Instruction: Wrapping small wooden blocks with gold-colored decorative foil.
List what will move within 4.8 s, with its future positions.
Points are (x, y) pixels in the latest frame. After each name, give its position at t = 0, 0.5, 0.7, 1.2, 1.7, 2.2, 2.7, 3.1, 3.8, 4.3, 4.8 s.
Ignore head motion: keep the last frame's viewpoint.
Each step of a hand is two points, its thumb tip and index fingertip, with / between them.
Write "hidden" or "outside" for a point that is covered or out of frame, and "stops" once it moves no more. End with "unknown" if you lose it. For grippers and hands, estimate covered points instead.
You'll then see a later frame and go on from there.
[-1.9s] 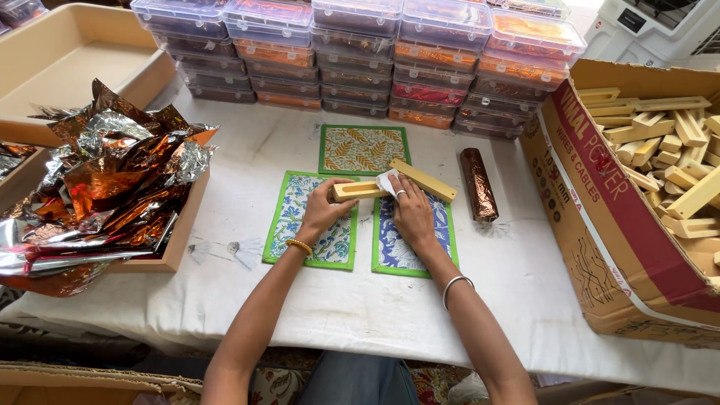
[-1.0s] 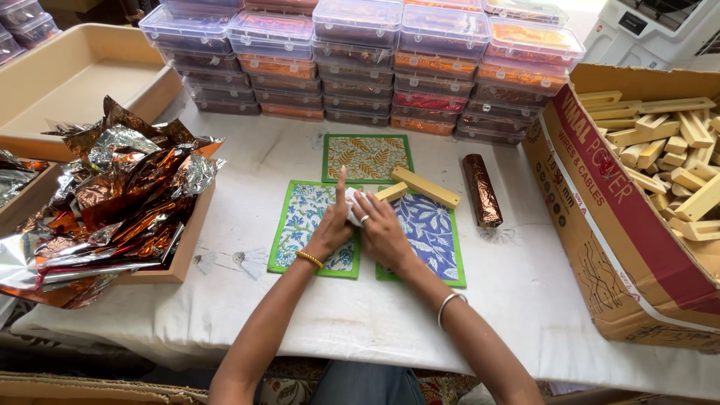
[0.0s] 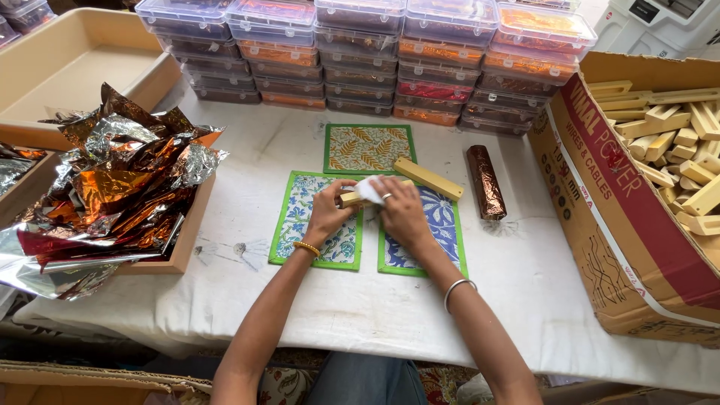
slotted wooden block: (360, 197) (386, 194) (384, 190) (369, 195) (366, 197) (387, 194) (371, 196) (387, 194) (374, 199) (365, 198) (389, 195)
small white cloth: (370, 190) (360, 197) (353, 198) (377, 190) (380, 190) (357, 201) (404, 183) (349, 200) (389, 191) (378, 192) (355, 202)
left hand: (361, 207)/(356, 182) (363, 206)/(358, 178) (359, 203)/(353, 173) (359, 202)/(351, 168) (360, 203)/(346, 165) (349, 206)/(344, 167) (354, 209)/(336, 191) (341, 208)/(337, 191) (357, 205)/(347, 192) (364, 209)/(349, 174) (361, 220)/(350, 167)
right hand: (381, 209)/(370, 179) (375, 218)/(364, 185) (365, 218)/(352, 189) (387, 207)/(379, 179) (390, 205)/(378, 180) (367, 221)/(355, 192) (412, 202)/(409, 173) (362, 222)/(347, 189) (388, 207)/(395, 180) (376, 213)/(379, 180) (350, 227)/(358, 190)

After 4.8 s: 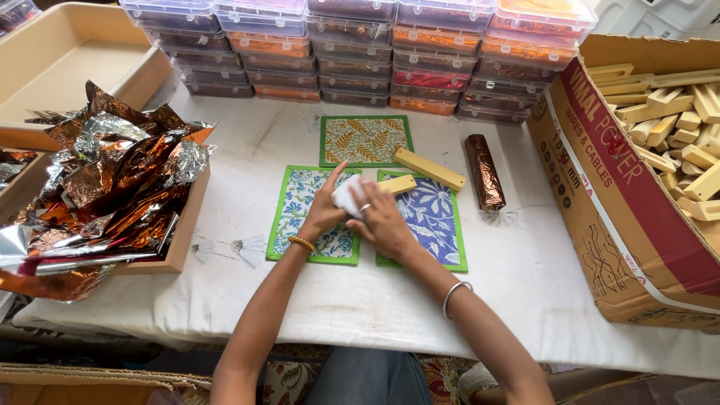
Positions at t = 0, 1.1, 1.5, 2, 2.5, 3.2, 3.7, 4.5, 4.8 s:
small white cloth: (350, 196) (390, 175) (367, 186) (399, 174) (362, 194) (395, 188) (354, 201) (369, 185) (357, 196)
left hand: (357, 213)/(345, 161) (359, 201)/(354, 173) (364, 206)/(354, 161) (360, 201)/(359, 169) (365, 210)/(359, 172) (362, 209)/(354, 179) (352, 200)/(351, 187) stops
right hand: (346, 221)/(352, 183) (396, 188)/(391, 166) (377, 202)/(368, 176) (404, 184)/(400, 166) (377, 203)/(365, 183) (392, 196)/(396, 180) (374, 207)/(355, 184) (374, 196)/(380, 172) (367, 205)/(360, 184)

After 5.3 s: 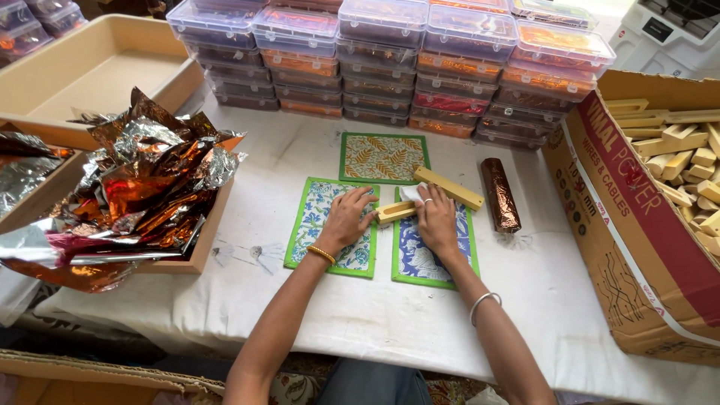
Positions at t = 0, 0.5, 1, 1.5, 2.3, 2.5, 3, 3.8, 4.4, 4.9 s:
slotted wooden block: (403, 209) (380, 213) (383, 214) (384, 211) (389, 209) (390, 208) (397, 199) (399, 203) (398, 204) (376, 192)
small white cloth: (414, 195) (388, 203) (398, 202) (405, 196) (413, 196) (410, 196) (436, 182) (438, 183) (431, 182) (420, 185)
left hand: (376, 214)/(374, 199) (373, 229)/(363, 211) (359, 230)/(356, 211) (360, 228)/(354, 211) (372, 227)/(366, 205) (379, 222)/(370, 201) (382, 211)/(373, 196) (387, 213)/(376, 214) (388, 215)/(377, 214) (380, 207)/(374, 188)
right hand: (419, 201)/(421, 186) (390, 214)/(387, 194) (395, 213)/(397, 193) (410, 207)/(404, 189) (413, 207)/(411, 187) (414, 206)/(411, 186) (440, 191)/(432, 182) (433, 197)/(436, 180) (429, 195)/(432, 179) (425, 194)/(417, 189)

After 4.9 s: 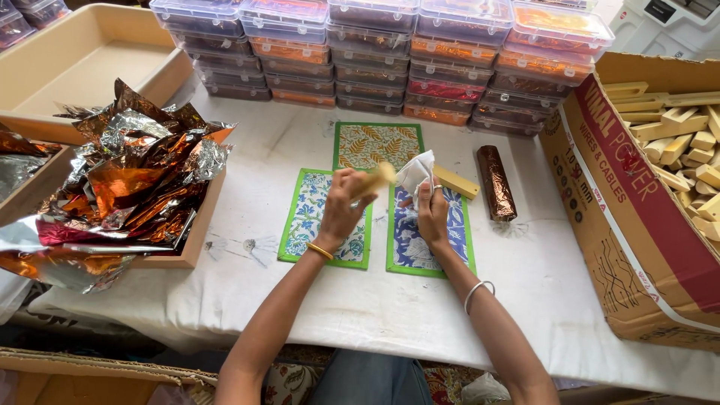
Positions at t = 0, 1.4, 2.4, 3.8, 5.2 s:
slotted wooden block: (371, 182) (368, 191) (363, 184) (379, 175) (418, 198)
small white cloth: (416, 174) (410, 177) (348, 221) (425, 187) (435, 192)
left hand: (375, 197)/(369, 178) (385, 203)/(380, 186) (346, 181)/(374, 185) (371, 197)/(368, 160) (403, 229)/(415, 207)
right hand: (421, 183)/(414, 178) (407, 192)/(409, 174) (367, 223)/(349, 210) (449, 180)/(425, 172) (444, 178)/(429, 174)

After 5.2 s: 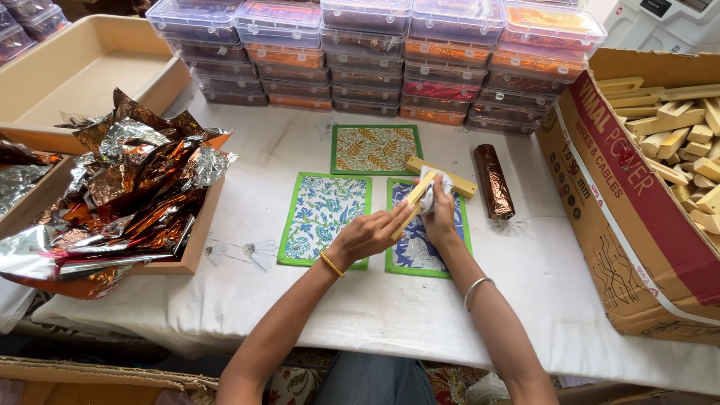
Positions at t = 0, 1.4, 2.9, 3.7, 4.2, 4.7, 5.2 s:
slotted wooden block: (414, 199) (422, 196) (419, 204) (423, 209) (423, 198) (384, 211) (382, 199)
small white cloth: (431, 192) (414, 204) (453, 187) (443, 200) (414, 206) (398, 204) (412, 199)
left hand: (400, 230)/(411, 208) (403, 220)/(393, 209) (395, 221)/(382, 201) (409, 232)/(403, 227) (400, 218)/(402, 240) (389, 221)/(378, 203) (368, 197)/(356, 182)
right hand: (440, 178)/(425, 174) (418, 188)/(411, 188) (449, 172)/(445, 177) (439, 174)/(436, 180) (403, 195)/(404, 195) (392, 213)/(401, 199) (395, 214)/(412, 194)

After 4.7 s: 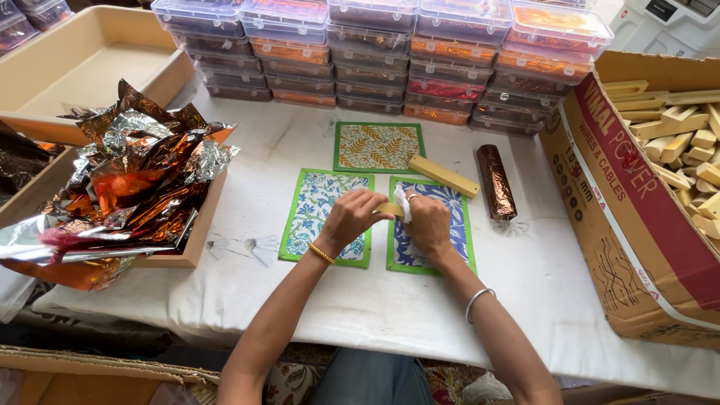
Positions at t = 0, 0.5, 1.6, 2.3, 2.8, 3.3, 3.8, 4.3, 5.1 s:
slotted wooden block: (389, 209) (388, 197) (390, 196) (311, 167) (314, 173) stops
slotted wooden block: (444, 177) (444, 177) (444, 177) (423, 172) (385, 200) (385, 206) (381, 197) (372, 205) (395, 199)
small white cloth: (403, 202) (417, 198) (430, 186) (433, 184) (418, 193) (409, 199) (403, 193) (390, 206) (383, 212)
left hand: (394, 220)/(383, 202) (373, 195)/(361, 180) (374, 202)/(364, 186) (342, 189)/(315, 183) (368, 213)/(362, 196) (376, 218)/(373, 192) (372, 207)/(367, 177) (375, 210)/(377, 186) (371, 210)/(375, 189)
right hand: (396, 212)/(406, 198) (400, 213)/(417, 194) (417, 189)/(437, 177) (439, 186)/(439, 168) (415, 197)/(425, 188) (411, 201)/(411, 194) (405, 202)/(403, 193) (395, 219)/(384, 206) (392, 215)/(381, 204)

